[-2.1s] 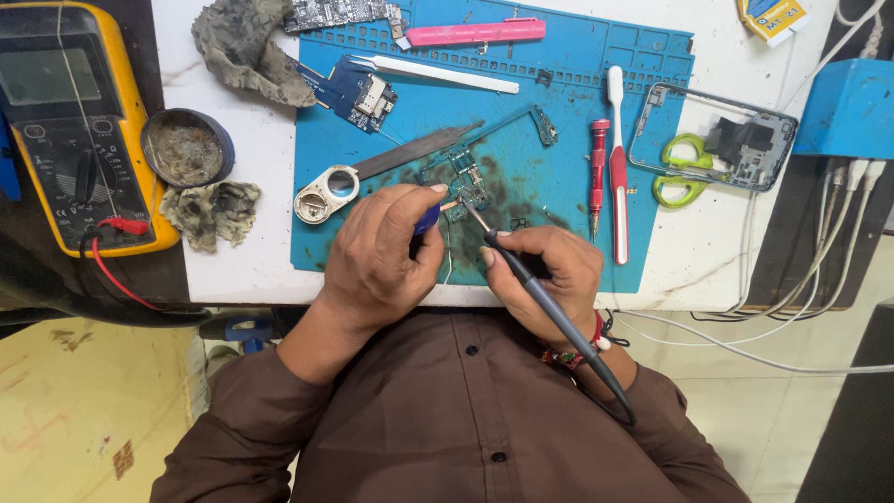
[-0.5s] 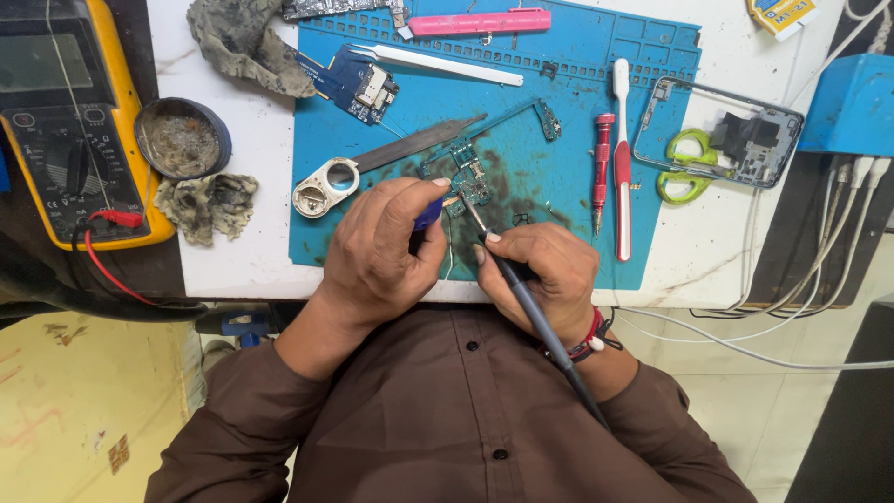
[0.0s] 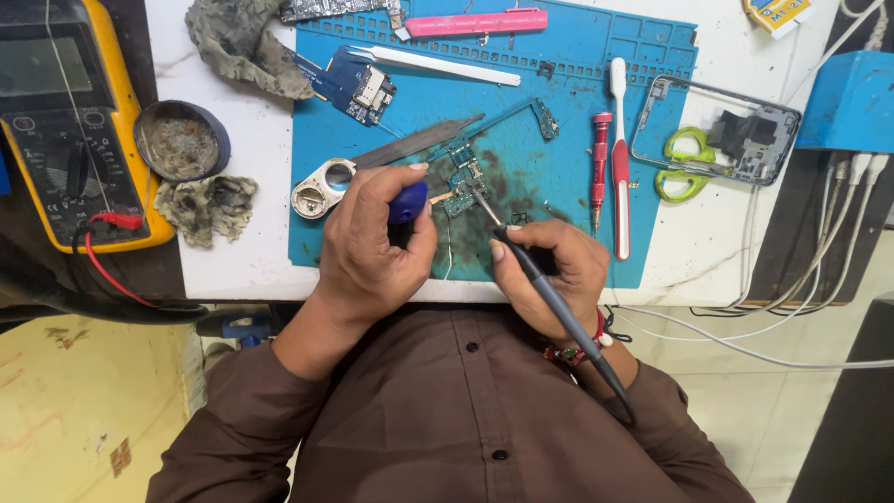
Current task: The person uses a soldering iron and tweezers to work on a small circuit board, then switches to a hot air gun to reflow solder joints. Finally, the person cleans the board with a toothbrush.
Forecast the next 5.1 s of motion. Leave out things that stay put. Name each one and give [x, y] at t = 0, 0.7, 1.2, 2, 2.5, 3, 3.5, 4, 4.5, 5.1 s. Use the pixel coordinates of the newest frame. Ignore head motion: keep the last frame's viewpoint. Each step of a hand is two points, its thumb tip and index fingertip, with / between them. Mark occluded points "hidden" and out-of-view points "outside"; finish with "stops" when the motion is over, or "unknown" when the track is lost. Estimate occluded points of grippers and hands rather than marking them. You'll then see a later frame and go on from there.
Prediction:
blue desoldering wick spool: [408, 203] [421, 208] [422, 207] [422, 206] [421, 207] [422, 207] [407, 201] [420, 206] [424, 211] [418, 206]
left hand: [430, 199]/[420, 155] [433, 207]/[433, 167] [433, 208]/[431, 170] [433, 209]/[431, 171] [433, 210]/[430, 173] [435, 209]/[433, 171] [433, 194]/[420, 149] [438, 208]/[430, 167] [447, 203]/[441, 162] [438, 204]/[428, 167]

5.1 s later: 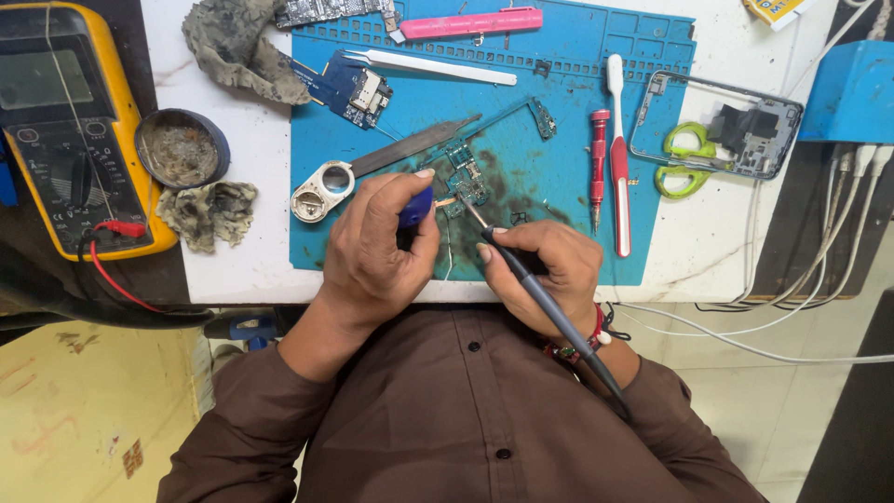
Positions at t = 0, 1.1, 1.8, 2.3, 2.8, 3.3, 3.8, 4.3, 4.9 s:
grey soldering iron: [539, 296] [536, 295] [534, 301] [549, 299] [537, 254] [519, 261] [518, 294] [570, 280] [546, 278]
blue desoldering wick spool: [415, 208] [421, 207] [422, 209] [412, 206] [386, 209] [379, 229] [401, 235] [422, 229] [430, 223]
green L-shaped circuit board: [464, 169] [464, 169] [464, 169] [464, 169] [464, 169] [456, 192] [473, 184] stops
left hand: [435, 206]/[423, 170] [444, 190]/[439, 151] [441, 201]/[434, 165] [437, 196]/[420, 158] [421, 205]/[384, 170] [427, 221]/[374, 180] [451, 222]/[407, 182] [456, 228]/[428, 191] [453, 227]/[431, 194]
right hand: [484, 249]/[501, 234] [482, 247]/[500, 235] [481, 247]/[499, 241] [496, 248]/[511, 234] [523, 214]/[521, 154] [482, 225]/[505, 170] [496, 228]/[514, 217] [529, 218]/[544, 204] [499, 238]/[517, 226]

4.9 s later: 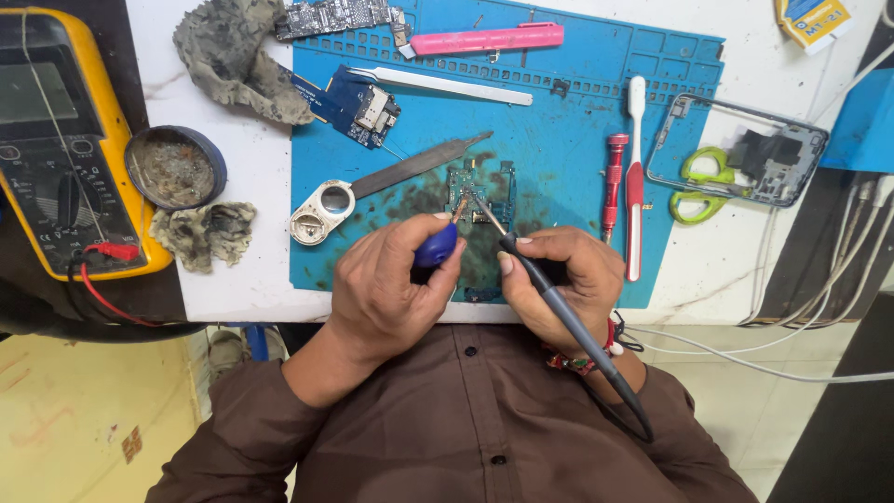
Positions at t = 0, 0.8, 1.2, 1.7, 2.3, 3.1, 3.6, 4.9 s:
blue desoldering wick spool: [437, 245] [456, 252] [457, 251] [452, 246] stops
left hand: [460, 246]/[439, 218] [463, 243]/[459, 217] [466, 243]/[460, 217] [471, 241]/[457, 210] [474, 235]/[461, 205] [481, 240]/[464, 202] [481, 242]/[464, 202] [474, 241]/[456, 207]

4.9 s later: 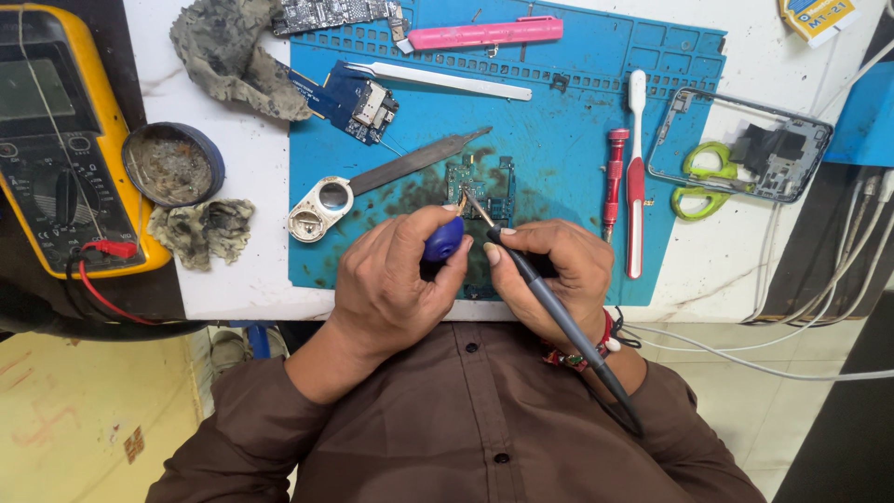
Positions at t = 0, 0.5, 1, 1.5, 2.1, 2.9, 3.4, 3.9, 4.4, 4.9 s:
grey soldering iron: [549, 299] [556, 300] [553, 300] [555, 302] [603, 308] hidden hidden hidden hidden hidden
blue desoldering wick spool: [443, 239] [422, 235] [415, 234] [412, 235] [413, 147] [399, 154] stops
black and yellow hot air gun: hidden hidden hidden hidden hidden outside outside outside outside [323, 319]
left hand: [471, 238]/[452, 203] [459, 230]/[428, 197] [457, 228]/[422, 190] [453, 231]/[415, 196] [442, 176]/[394, 102] [325, 369]/[297, 338] [92, 322]/outside [18, 302]/outside [132, 395]/[61, 336] [294, 376]/[222, 354]
right hand: [490, 248]/[508, 236] [506, 248]/[522, 240] [497, 248]/[515, 237] [499, 249]/[518, 238] [567, 228]/[589, 223] unknown

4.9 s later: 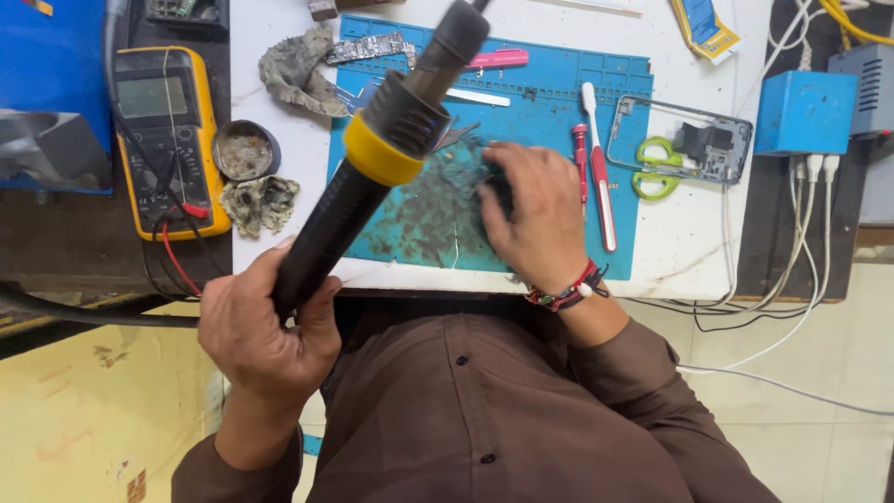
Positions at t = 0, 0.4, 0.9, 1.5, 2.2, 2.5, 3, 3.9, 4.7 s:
black and yellow hot air gun: [370, 168] [455, 140] [414, 170] [343, 224] [328, 68] [313, 60] [316, 56] [314, 61] [319, 65]
silver tweezers: [464, 94] [464, 94] [464, 94] [425, 91] [573, 131] [553, 206] [528, 209] stops
left hand: [335, 271]/[283, 245] [410, 321]/[392, 288] [335, 277]/[297, 193] [362, 217]/[347, 229] [369, 42]/[360, 81] [344, 46]/[341, 80] [350, 54]/[344, 88] [352, 57]/[346, 91] [361, 61]/[350, 91]
right hand: [479, 190]/[488, 150] [447, 192]/[430, 144] [402, 226]/[409, 177] [462, 111]/[462, 95] [551, 126]/[560, 120] [523, 189]/[534, 176] [500, 201]/[511, 190] stops

